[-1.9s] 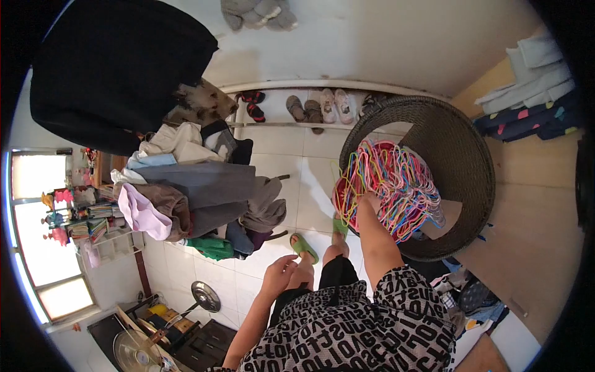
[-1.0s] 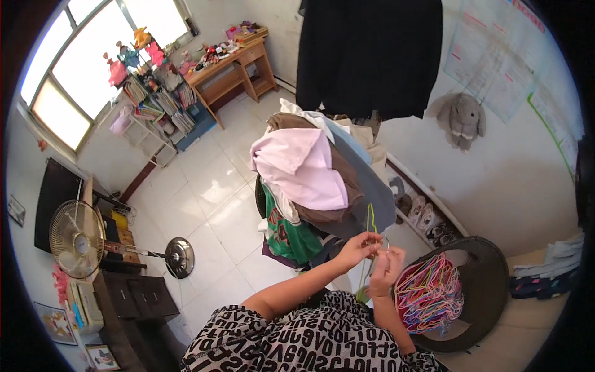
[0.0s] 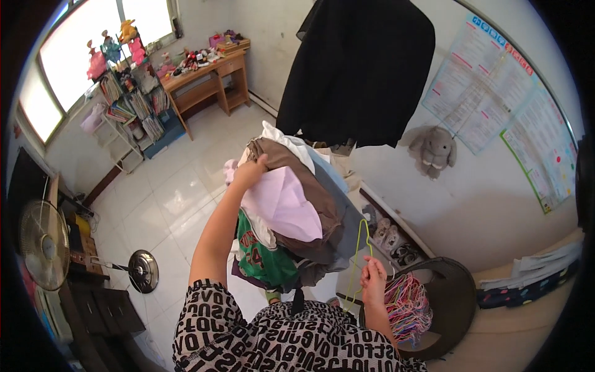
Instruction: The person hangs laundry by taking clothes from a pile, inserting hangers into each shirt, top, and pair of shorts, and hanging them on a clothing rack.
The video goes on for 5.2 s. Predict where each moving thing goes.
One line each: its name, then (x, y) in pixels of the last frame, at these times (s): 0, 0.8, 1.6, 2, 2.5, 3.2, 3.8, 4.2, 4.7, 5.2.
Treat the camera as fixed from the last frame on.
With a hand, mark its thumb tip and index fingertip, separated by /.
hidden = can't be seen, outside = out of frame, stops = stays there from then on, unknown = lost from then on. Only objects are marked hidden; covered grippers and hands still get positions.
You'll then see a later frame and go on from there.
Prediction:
pink T-shirt with bunny print: (279, 200) (266, 251) (225, 246) (280, 147) (328, 187) (367, 163) (419, 272) (417, 246) (402, 254) (422, 257)
green Bucks 34 jersey: (265, 253) (279, 269) (207, 200) (326, 145) (284, 193) (322, 201) stops
brown shorts with white pockets: (316, 200) (316, 200) (298, 214) (327, 225) (347, 238) stops
lime green hanger: (361, 256) (356, 270) (315, 248) (342, 201) (358, 231) (390, 224) (462, 247) (469, 248) (441, 249) (440, 260)
left hand: (269, 159)/(259, 167) (255, 229)/(257, 231) (187, 226)/(180, 208) (317, 191)/(314, 182) (329, 185)/(315, 174) (364, 180)/(357, 179) (405, 275)/(406, 262) (416, 233)/(417, 225) (430, 225)/(428, 235) (401, 281)/(410, 255)
right hand: (371, 260)/(365, 258) (358, 267)/(356, 261) (307, 212)/(312, 206) (345, 179)/(347, 173) (363, 227)/(360, 224) (396, 238)/(391, 234) (433, 237)/(435, 229) (455, 246)/(454, 249) (415, 252)/(425, 244) (454, 244)/(449, 245)

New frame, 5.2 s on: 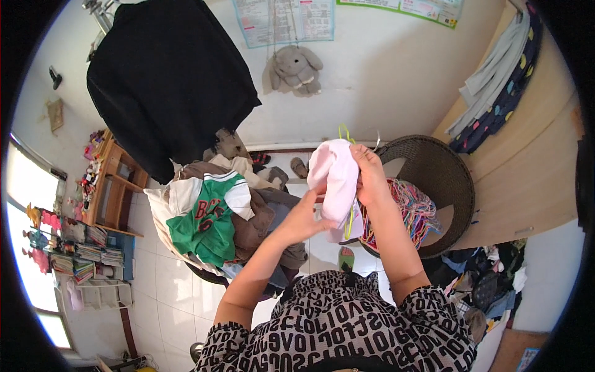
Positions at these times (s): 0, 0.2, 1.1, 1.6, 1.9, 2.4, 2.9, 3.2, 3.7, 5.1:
pink T-shirt with bunny print: (337, 181) (335, 184) (340, 184) (365, 187) (329, 188) (339, 198) (331, 212) (306, 207) (319, 197) (382, 149)
lime green hanger: (351, 172) (356, 179) (364, 162) (389, 130) (378, 168) (345, 170) (378, 179) (342, 207) (343, 200) (400, 167)
left hand: (335, 220)/(326, 188) (329, 210)/(327, 191) (303, 182)/(298, 146) (337, 199)/(342, 198) (331, 184)/(336, 184) (323, 190)/(315, 168) (315, 178)/(316, 178) (313, 177)/(313, 172) (298, 184)/(305, 174) (350, 235)/(341, 237)
right hand: (352, 146)/(348, 151) (357, 140)/(353, 147) (372, 160)/(364, 151) (399, 135)/(387, 134) (350, 188)/(357, 171) (338, 196)/(341, 195) (371, 193)/(384, 164) (354, 216)/(351, 207) (342, 199)/(339, 188) (406, 141)/(399, 145)

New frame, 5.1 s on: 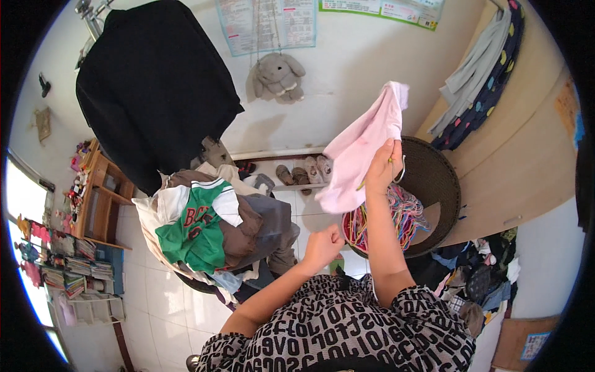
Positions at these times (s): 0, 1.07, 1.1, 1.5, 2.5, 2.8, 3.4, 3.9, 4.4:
pink T-shirt with bunny print: (364, 149) (322, 155) (316, 159) (343, 219) (484, 152) (505, 92) (481, 59) (457, 69) (457, 69)
lime green hanger: (383, 166) (337, 188) (331, 183) (367, 173) (424, 112) (504, 40) (489, 17) hidden hidden
left hand: (338, 236)/(330, 238) (327, 222)/(317, 210) (324, 220)/(314, 207) (286, 194)/(286, 180) (396, 113)/(391, 109) (413, 65)/(410, 67) (364, 128)/(362, 128) (238, 198)/(232, 193) (174, 235)/(175, 241)
right hand: (388, 141)/(382, 145) (328, 175)/(334, 177) (327, 179)/(331, 179) (364, 176)/(362, 174) (464, 156)/(465, 154) (529, 83)/(527, 84) (510, 57)/(512, 58) (413, 162)/(411, 162) (266, 215)/(264, 210)

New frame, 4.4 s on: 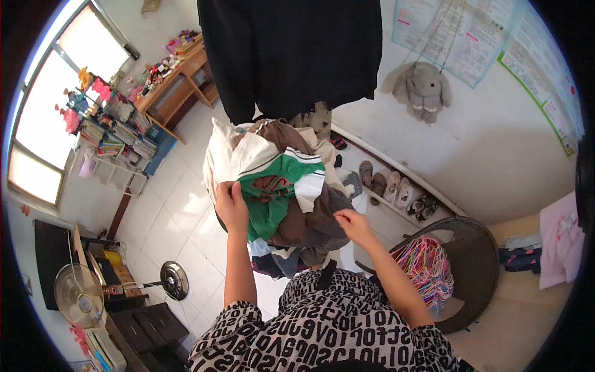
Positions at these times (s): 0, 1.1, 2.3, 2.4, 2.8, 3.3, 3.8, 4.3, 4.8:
green Bucks 34 jersey: (274, 189) (435, 238) (362, 252) (372, 255) (365, 255) (394, 230) (413, 225) (442, 219) (465, 216)
lime green hanger: hidden hidden (384, 265) (388, 275) (397, 270) (427, 256) (404, 253) (430, 242) (452, 241)
left hand: (240, 184)/(237, 189) (405, 221)/(411, 222) (361, 245)/(361, 249) (364, 242)/(364, 247) (360, 236)/(361, 241) (386, 214)/(385, 208) (404, 212)/(407, 201) (422, 226)/(430, 219) (397, 233)/(405, 210)
right hand: (339, 218)/(339, 211) (410, 260)/(414, 254) (398, 276)/(395, 276) (395, 279)/(393, 279) (405, 280)/(401, 280) (445, 275)/(442, 269) (407, 256)/(415, 245) (428, 236)/(428, 227) (480, 217)/(475, 225)

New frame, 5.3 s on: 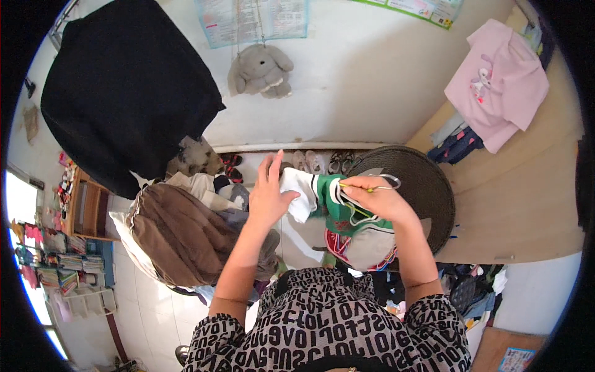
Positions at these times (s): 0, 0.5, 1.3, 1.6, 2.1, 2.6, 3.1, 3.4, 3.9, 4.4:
green Bucks 34 jersey: (339, 206) (377, 204) (551, 128) (532, 91) (499, 85) (471, 90) stops
brown shorts with white pockets: (182, 234) (182, 234) (182, 234) (182, 234) (182, 234) (182, 233) (261, 215) (301, 199) (299, 212) (311, 246)
lime green hanger: (358, 189) (381, 175) hidden hidden hidden hidden hidden hidden hidden hidden
left hand: (290, 187)/(279, 160) (327, 178)/(335, 147) (412, 88)/(411, 79) (392, 107)/(395, 106) (343, 159)/(344, 157) (164, 230)/(146, 235) (283, 252)/(279, 248) (236, 235)/(243, 227) (298, 227)/(298, 211) (295, 237)/(294, 244)
right hand: (345, 190)/(341, 185) (383, 180)/(380, 176) (553, 86)/(552, 87) (546, 60)/(546, 64) (508, 92)/(505, 97) (323, 214)/(323, 216) (277, 214)/(266, 209) (298, 216)/(291, 206) (300, 222)/(302, 204) (346, 227)/(342, 231)

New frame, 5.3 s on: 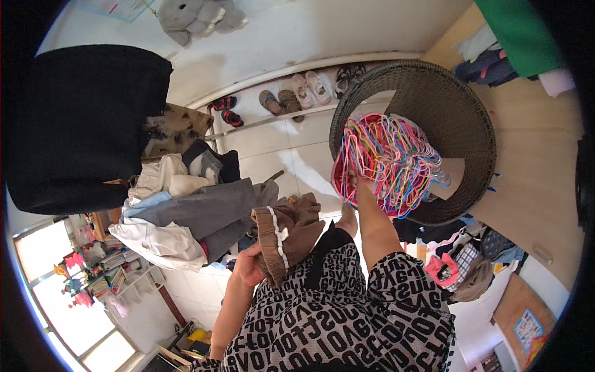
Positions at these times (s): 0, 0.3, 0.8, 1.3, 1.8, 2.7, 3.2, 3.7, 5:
brown shorts with white pockets: (286, 234) (272, 237) (238, 239) (213, 224) (249, 127) (325, 260) (531, 41) hidden hidden
pink plastic hanger: (350, 181) (349, 192) (370, 192) (313, 178) (347, 110) (396, 103) hidden hidden hidden
white garment: (160, 244) (160, 244) (160, 244) (160, 244) (160, 244) (160, 244) (160, 244) (160, 244) (179, 219)
left hand: (263, 245)/(275, 236) (266, 235)/(270, 221) (264, 193)/(256, 173) (283, 167)/(263, 145) (305, 187)/(292, 169) (234, 120)/(235, 110) (406, 52)/(389, 28) unknown
right hand: (358, 176)/(364, 178) (364, 179)/(370, 181) (385, 177)/(379, 175) (315, 186)/(314, 174) (336, 112)/(328, 92) (465, 255)/(517, 182) unknown

